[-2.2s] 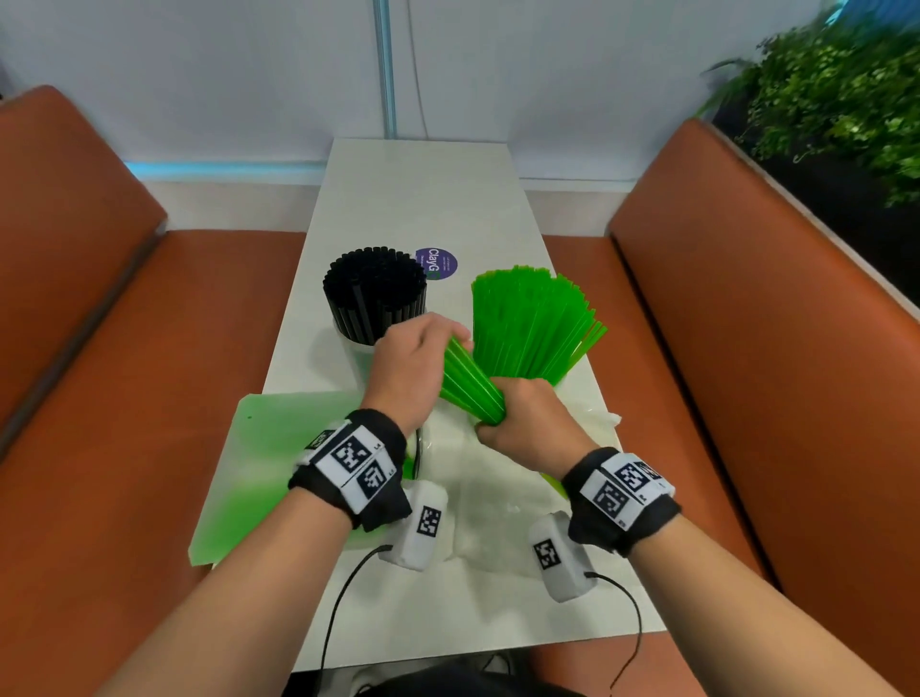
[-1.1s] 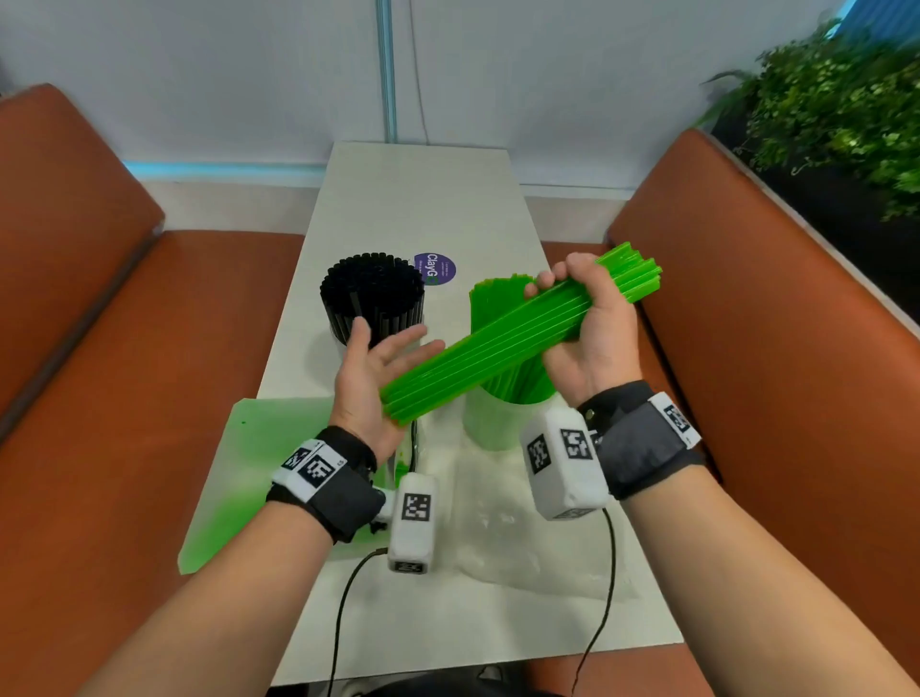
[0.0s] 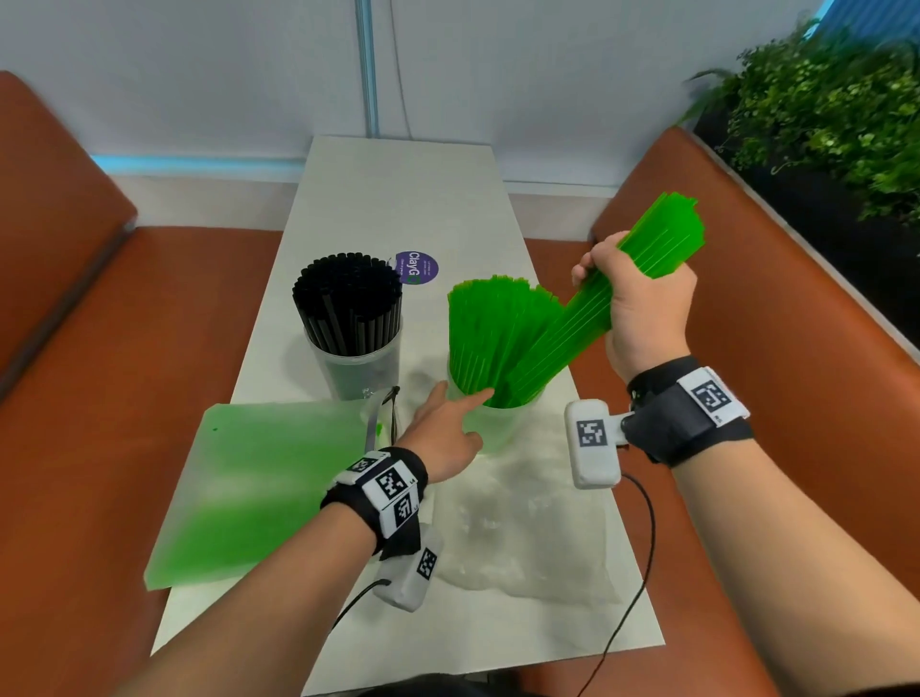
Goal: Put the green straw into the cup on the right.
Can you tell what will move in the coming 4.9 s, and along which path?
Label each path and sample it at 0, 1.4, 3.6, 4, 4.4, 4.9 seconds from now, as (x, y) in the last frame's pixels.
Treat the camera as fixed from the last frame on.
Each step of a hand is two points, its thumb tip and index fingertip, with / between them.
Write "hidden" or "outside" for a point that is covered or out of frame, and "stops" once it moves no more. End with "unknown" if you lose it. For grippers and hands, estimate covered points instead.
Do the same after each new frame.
frosted zip bag: (273, 489) (273, 489) (262, 489) stops
left hand: (472, 437)/(491, 385) (460, 436)/(479, 391) (382, 442)/(380, 411) (381, 442)/(378, 414) (384, 445)/(383, 415) (384, 451)/(384, 420)
right hand: (592, 252)/(601, 252) (495, 285)/(513, 237) unknown

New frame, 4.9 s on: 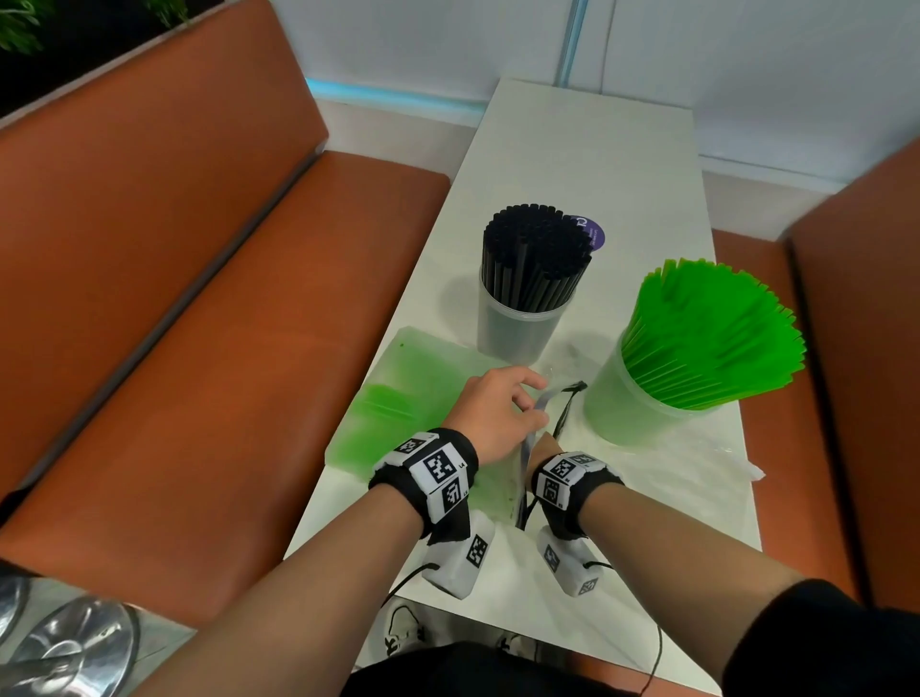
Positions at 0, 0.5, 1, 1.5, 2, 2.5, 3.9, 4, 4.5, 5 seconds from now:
bundle of green straws: hidden (455, 410) (543, 420) (638, 430) (637, 428) (741, 311) (842, 333) (807, 340) (764, 339) hidden
frosted zip bag: (428, 414) (457, 420) (440, 417) stops
left hand: (543, 413)/(548, 383) (517, 407)/(538, 400) (517, 404)/(537, 398) (541, 326)/(551, 329) (596, 327)/(618, 351) (661, 433)/(666, 381) (599, 437)/(654, 388) (600, 439)/(655, 389) (620, 428)/(656, 389) (619, 429)/(655, 389)
right hand: (514, 460)/(511, 449) (528, 422)/(529, 417) (592, 424)/(583, 421) (714, 491)/(707, 488) (613, 439)/(614, 424) (666, 311)/(684, 313) (852, 261)/(849, 282) (811, 279)/(810, 294) (742, 303)/(826, 245) (692, 312)/(720, 249)

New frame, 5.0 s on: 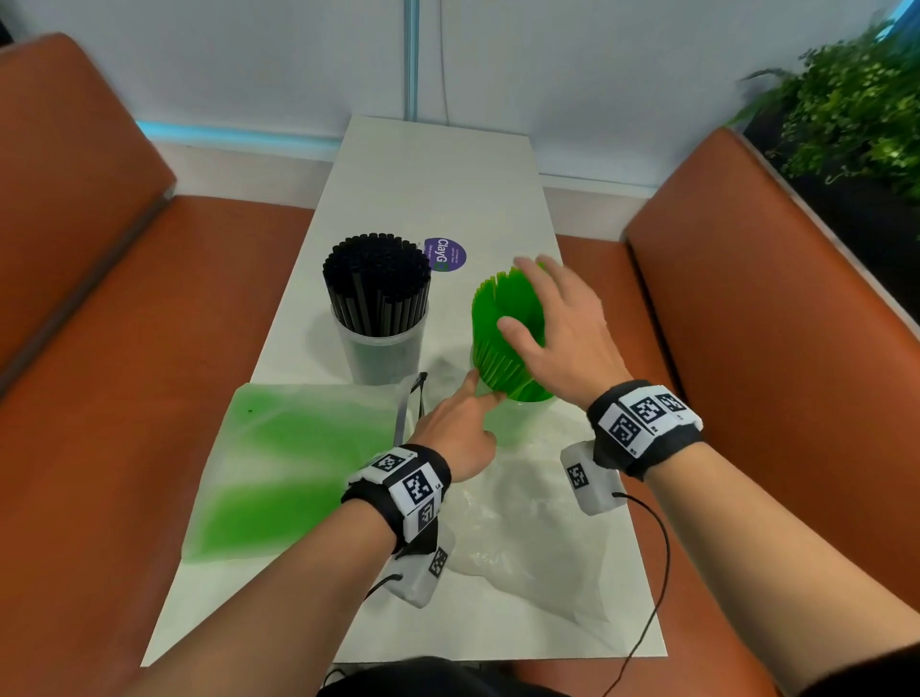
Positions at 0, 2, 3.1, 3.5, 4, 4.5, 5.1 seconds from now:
bundle of green straws: hidden hidden (479, 457) (484, 446) (484, 440) (519, 360) (501, 345)
frosted zip bag: (302, 467) (281, 473) (292, 460) stops
left hand: (478, 432)/(506, 389) (385, 445)/(385, 409) (382, 433)/(389, 392) (409, 368)/(428, 376) (424, 339)/(426, 310) (467, 460)/(480, 427) (357, 333)/(416, 345)
right hand: (508, 316)/(521, 258) (368, 478)/(369, 451) (562, 479)/(555, 476) (546, 486)/(547, 480) (449, 444)/(460, 435) (488, 315)/(507, 310) (551, 259)/(566, 271)

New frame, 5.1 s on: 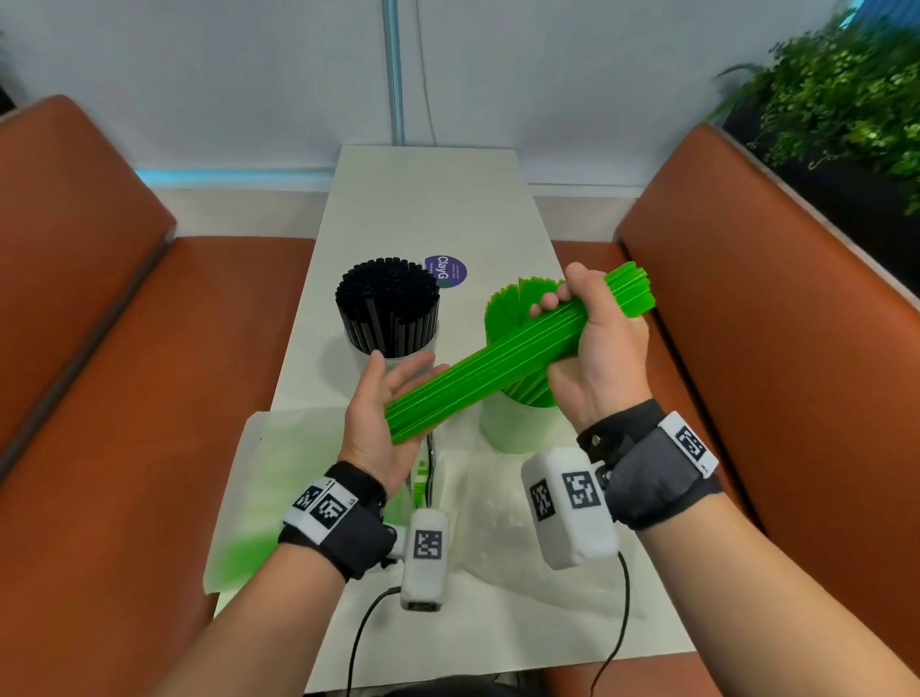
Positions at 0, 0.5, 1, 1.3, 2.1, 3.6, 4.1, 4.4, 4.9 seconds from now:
bundle of green straws: (517, 355) (600, 332) (638, 309) (615, 305) hidden hidden hidden hidden hidden
bundle of green straws: (266, 552) (266, 552) (266, 552) (266, 552) (266, 552) (266, 552) (220, 542) (238, 526) (266, 502)
frosted zip bag: (309, 486) (309, 486) (309, 486) (309, 486) (309, 486) (315, 493) (300, 503) (301, 502) (314, 483)
left hand: (378, 357)/(434, 362) (459, 377)/(479, 374) (498, 443)/(530, 397) (494, 445)/(529, 397) (502, 445)/(530, 395) (407, 451)/(405, 411) (402, 463)/(401, 423) (404, 461)/(404, 422) (403, 465)/(410, 430)
right hand: (559, 270)/(575, 280) (605, 260)/(626, 268) (635, 250)/(650, 257) (613, 247)/(619, 258) (530, 294)/(544, 240) (405, 518)/(404, 495) (386, 521)/(379, 514) unknown

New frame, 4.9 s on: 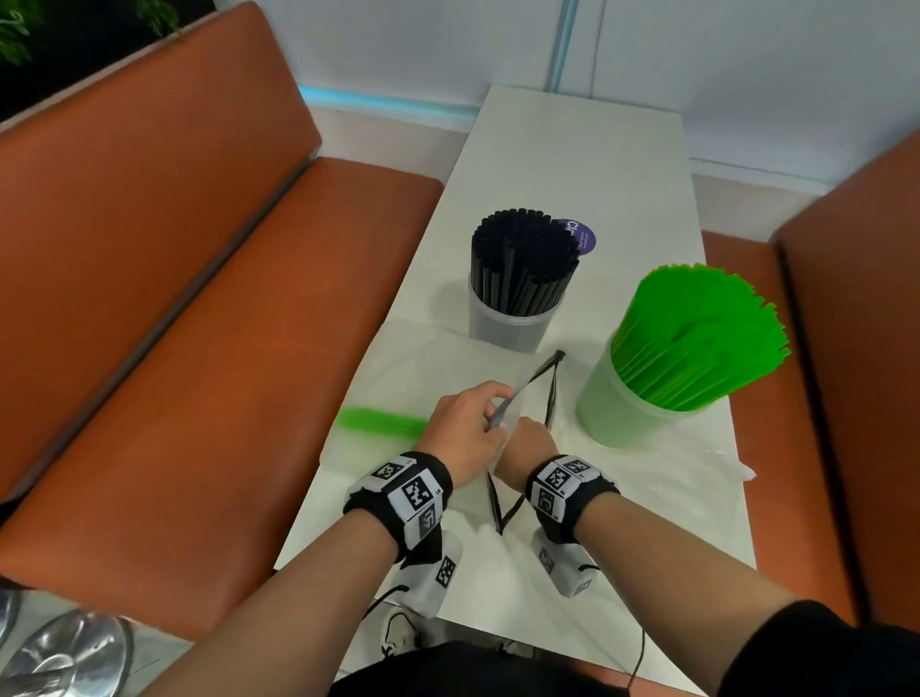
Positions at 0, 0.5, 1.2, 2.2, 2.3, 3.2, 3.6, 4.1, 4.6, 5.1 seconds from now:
bundle of green straws: (410, 427) (419, 438) (558, 451) (682, 458) (704, 438) (919, 381) outside (813, 341) hidden hidden
frosted zip bag: (420, 417) (434, 418) (403, 430) (412, 435) stops
left hand: (502, 425)/(515, 392) (506, 419)/(526, 407) (491, 423)/(508, 401) (581, 317)/(606, 337) (570, 297)/(586, 297) (636, 344)/(663, 373) (597, 419)/(636, 385) (589, 423)/(637, 386) (597, 424)/(638, 385) (580, 411)/(619, 385)
right hand: (497, 439)/(494, 444) (521, 435)/(514, 438) (610, 459)/(601, 453) (594, 452)/(603, 447) (606, 427)/(618, 430) outside (912, 257)/(917, 295) (731, 294)/(749, 297) (721, 309)/(807, 246) (823, 340)/outside

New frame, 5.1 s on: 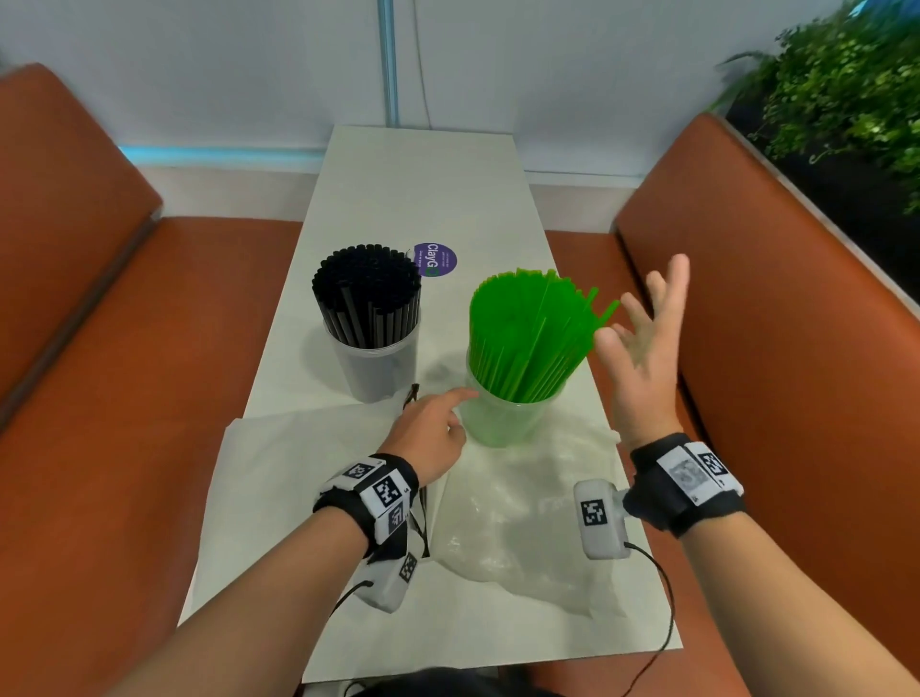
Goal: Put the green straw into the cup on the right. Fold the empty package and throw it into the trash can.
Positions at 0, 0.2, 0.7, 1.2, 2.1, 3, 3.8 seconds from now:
frosted zip bag: (309, 492) (309, 492) (309, 492) (309, 492) (340, 487) (487, 422) (547, 485)
plastic cup of green straws: (513, 389) (517, 389) (515, 376) (500, 332) (493, 322) stops
clear empty plastic wrapper: (526, 510) (526, 510) (542, 495) (549, 505) (532, 535) (532, 535) (554, 512)
left hand: (451, 425)/(480, 392) (470, 418)/(495, 394) (503, 378)/(496, 380) (476, 356)/(484, 336) (327, 443)/(341, 408) (410, 380)/(396, 353) (480, 427)/(468, 419)
right hand: (603, 320)/(677, 263) (581, 407)/(590, 377) (514, 539)/(504, 474) (527, 557)/(509, 492) (442, 483)/(430, 498) (541, 367)/(548, 365) (628, 441)/(634, 428)

